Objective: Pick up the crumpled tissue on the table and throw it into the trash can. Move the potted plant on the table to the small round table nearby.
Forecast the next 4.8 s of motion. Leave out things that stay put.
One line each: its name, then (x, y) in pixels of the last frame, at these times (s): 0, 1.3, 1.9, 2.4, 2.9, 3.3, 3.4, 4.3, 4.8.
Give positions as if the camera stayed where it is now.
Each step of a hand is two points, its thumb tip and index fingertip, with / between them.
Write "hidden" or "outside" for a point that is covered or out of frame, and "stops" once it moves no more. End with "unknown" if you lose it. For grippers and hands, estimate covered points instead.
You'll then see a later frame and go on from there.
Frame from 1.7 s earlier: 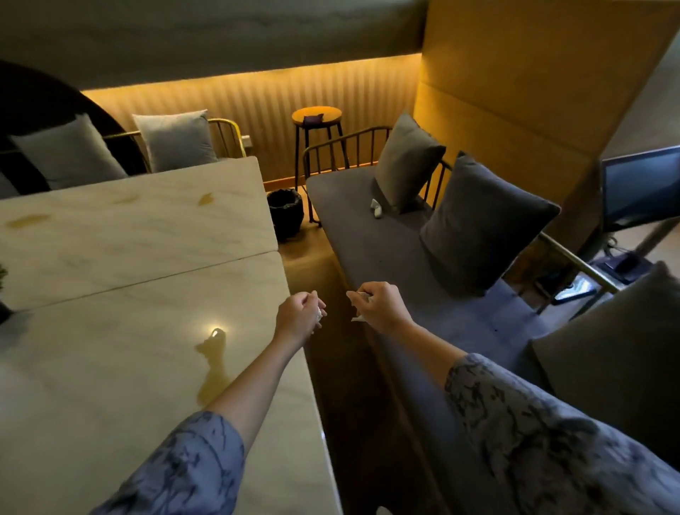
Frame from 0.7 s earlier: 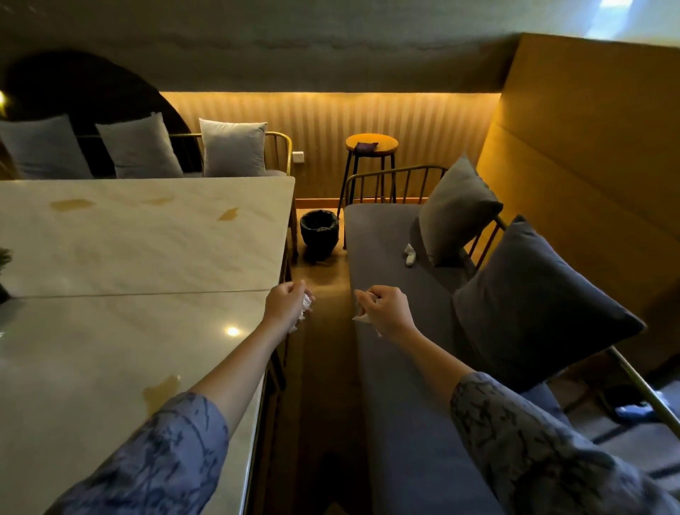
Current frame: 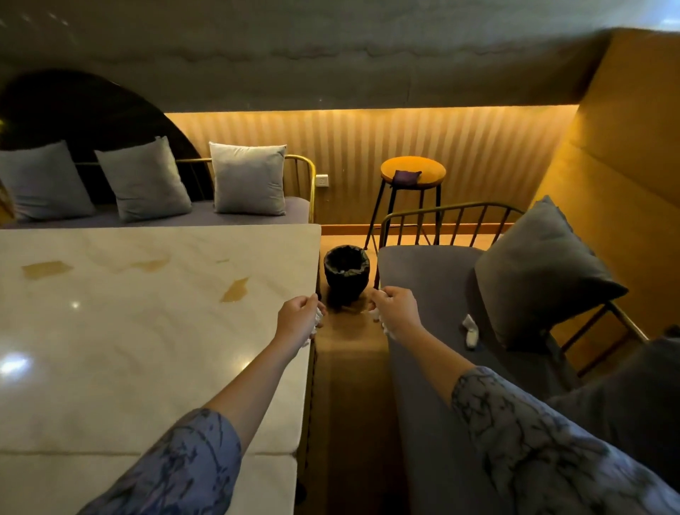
crumpled white tissue: (316, 322) (339, 207) (342, 213) (346, 213) hidden hidden hidden hidden hidden
crumpled white tissue: (378, 317) (360, 195) (352, 213) (351, 208) hidden hidden hidden hidden hidden
left hand: (313, 294)/(324, 313) (339, 195)/(341, 204) (338, 203)/(339, 215) (339, 202)/(335, 215) (348, 192)/(346, 200) (350, 176)/(348, 184) (346, 174)/(344, 182) (190, 255)/(170, 261) (106, 371)/(74, 385)
right hand: (370, 288)/(370, 304) (358, 188)/(358, 192) (354, 204)/(357, 212) (358, 196)/(361, 206) (372, 187)/(370, 192) (371, 167)/(368, 172) (365, 164)/(363, 169) (210, 224)/(206, 222) (124, 319)/(111, 312)

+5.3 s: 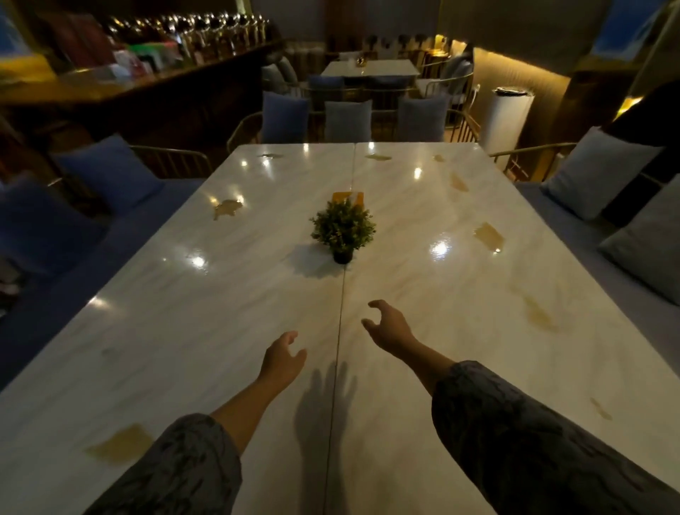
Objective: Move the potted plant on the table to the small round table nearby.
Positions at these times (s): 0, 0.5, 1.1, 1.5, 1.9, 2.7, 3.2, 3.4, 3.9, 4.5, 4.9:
small green potted plant: (342, 228) (342, 228) (342, 228) (344, 227) (343, 227) (345, 225) (398, 198) (458, 197) outside hidden hidden
left hand: (305, 349)/(294, 333) (319, 331)/(299, 307) (315, 314)/(300, 303) (315, 315)/(300, 303) (315, 315)/(300, 303) (311, 322)/(300, 302) (345, 299)/(331, 270) (379, 295)/(361, 267) (564, 355)/(539, 309) outside unknown
right hand: (360, 320)/(369, 305) (340, 292)/(357, 284) (331, 264)/(353, 258) (333, 255)/(344, 256) (330, 255)/(349, 254) (331, 260)/(352, 253) (369, 246)/(402, 236) (421, 250)/(459, 240) (670, 352)/outside outside unknown

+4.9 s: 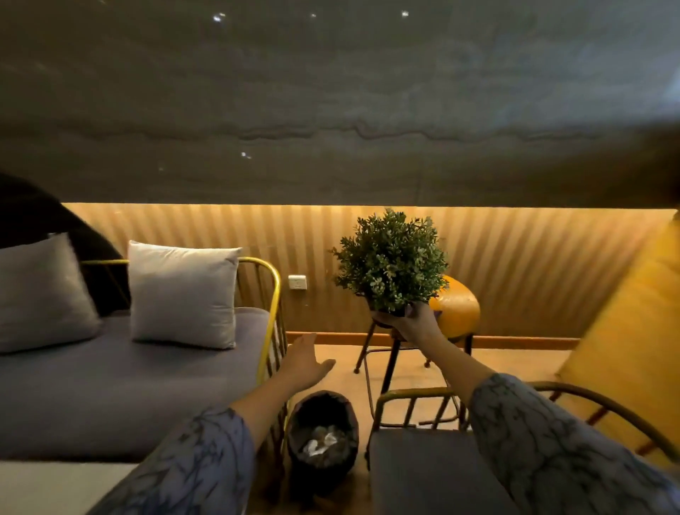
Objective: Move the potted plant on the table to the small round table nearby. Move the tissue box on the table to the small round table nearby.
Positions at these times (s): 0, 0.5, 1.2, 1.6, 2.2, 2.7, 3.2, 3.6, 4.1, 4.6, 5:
small green potted plant: (391, 263) (429, 250) (443, 257) (454, 263) stops
left hand: (342, 357)/(319, 336) (384, 323)/(374, 301) (401, 304)/(391, 287) (399, 307)/(391, 289) (393, 314)/(388, 310) (387, 330)/(382, 304) (228, 358)/(210, 331) outside unknown
right hand: (373, 315)/(392, 296) (413, 289)/(432, 280) (430, 292)/(435, 289) (438, 292)/(442, 297) (439, 298)/(436, 302) (412, 322)/(417, 307) (267, 335)/(268, 312) (39, 487)/(41, 445) unknown

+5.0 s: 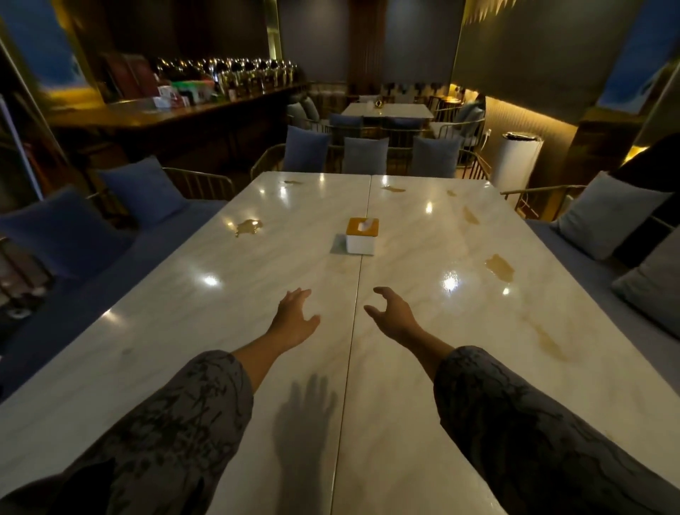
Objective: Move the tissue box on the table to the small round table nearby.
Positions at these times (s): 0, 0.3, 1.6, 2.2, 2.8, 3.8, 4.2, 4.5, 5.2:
white tissue box with orange lid: (362, 236) (362, 236) (363, 239) (382, 232) (544, 194) hidden hidden hidden hidden
left hand: (320, 314)/(308, 289) (337, 267)/(326, 252) (354, 232)/(348, 237) (376, 231)/(355, 226) (515, 136)/(486, 162) unknown
right hand: (366, 305)/(377, 289) (367, 258)/(380, 250) (371, 234)/(374, 243) (396, 226)/(398, 236) (631, 172)/(579, 194) unknown

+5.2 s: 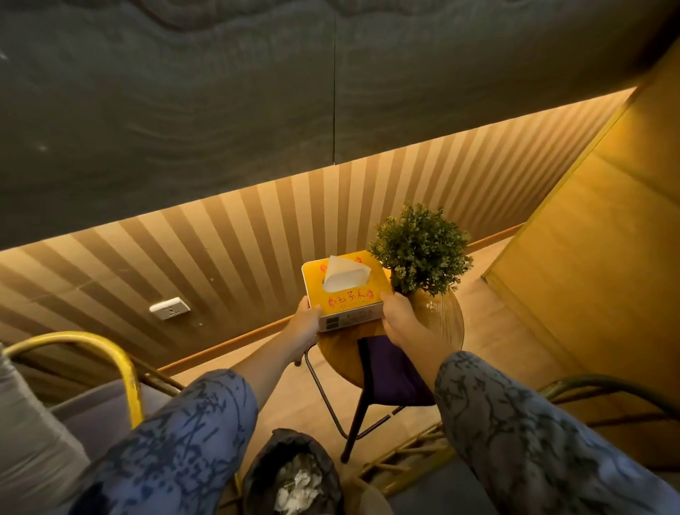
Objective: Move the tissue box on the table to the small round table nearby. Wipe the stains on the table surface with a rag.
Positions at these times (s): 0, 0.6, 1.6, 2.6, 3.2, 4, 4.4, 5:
dark purple rag: (394, 373) (392, 367) outside outside hidden hidden hidden hidden
left hand: (322, 300)/(318, 297) (372, 365)/(359, 366) outside/(388, 509) unknown
right hand: (380, 294)/(378, 294) (416, 374)/(426, 372) outside/(464, 514) outside unknown

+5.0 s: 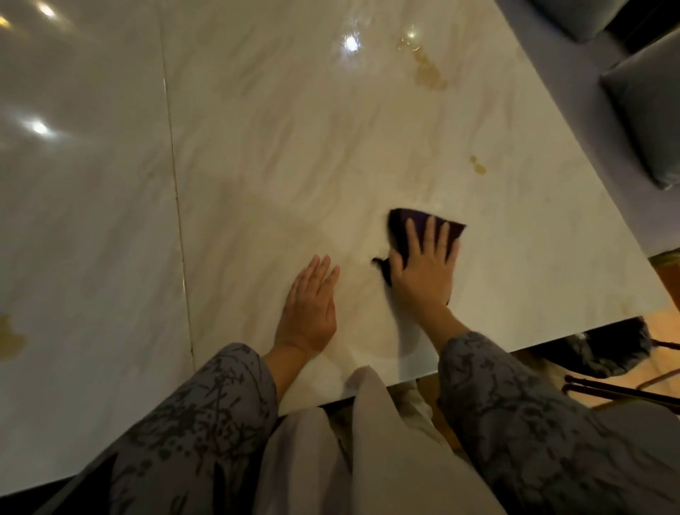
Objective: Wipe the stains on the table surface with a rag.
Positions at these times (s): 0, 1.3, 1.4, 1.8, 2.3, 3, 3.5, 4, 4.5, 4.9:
dark purple rag: (421, 240) (368, 319) (403, 304) (299, 330) (214, 348) (222, 329) (259, 288) (371, 253) (220, 229) (247, 181)
left hand: (328, 293)/(335, 266) (238, 345)/(238, 323) (238, 346)/(238, 324) (185, 336)/(190, 319) (151, 348)/(161, 324) (150, 349)/(156, 320) (153, 341)/(142, 312) (203, 257)/(192, 237) (196, 249)/(168, 232) (209, 248)/(188, 234)
right hand: (395, 252)/(412, 223) (368, 344)/(360, 305) (393, 322)/(395, 285) (280, 360)/(289, 314) (224, 375)/(199, 352) (228, 359)/(199, 336) (259, 311)/(242, 279) (350, 267)/(363, 236) (205, 255)/(190, 229) (239, 200)/(233, 173)

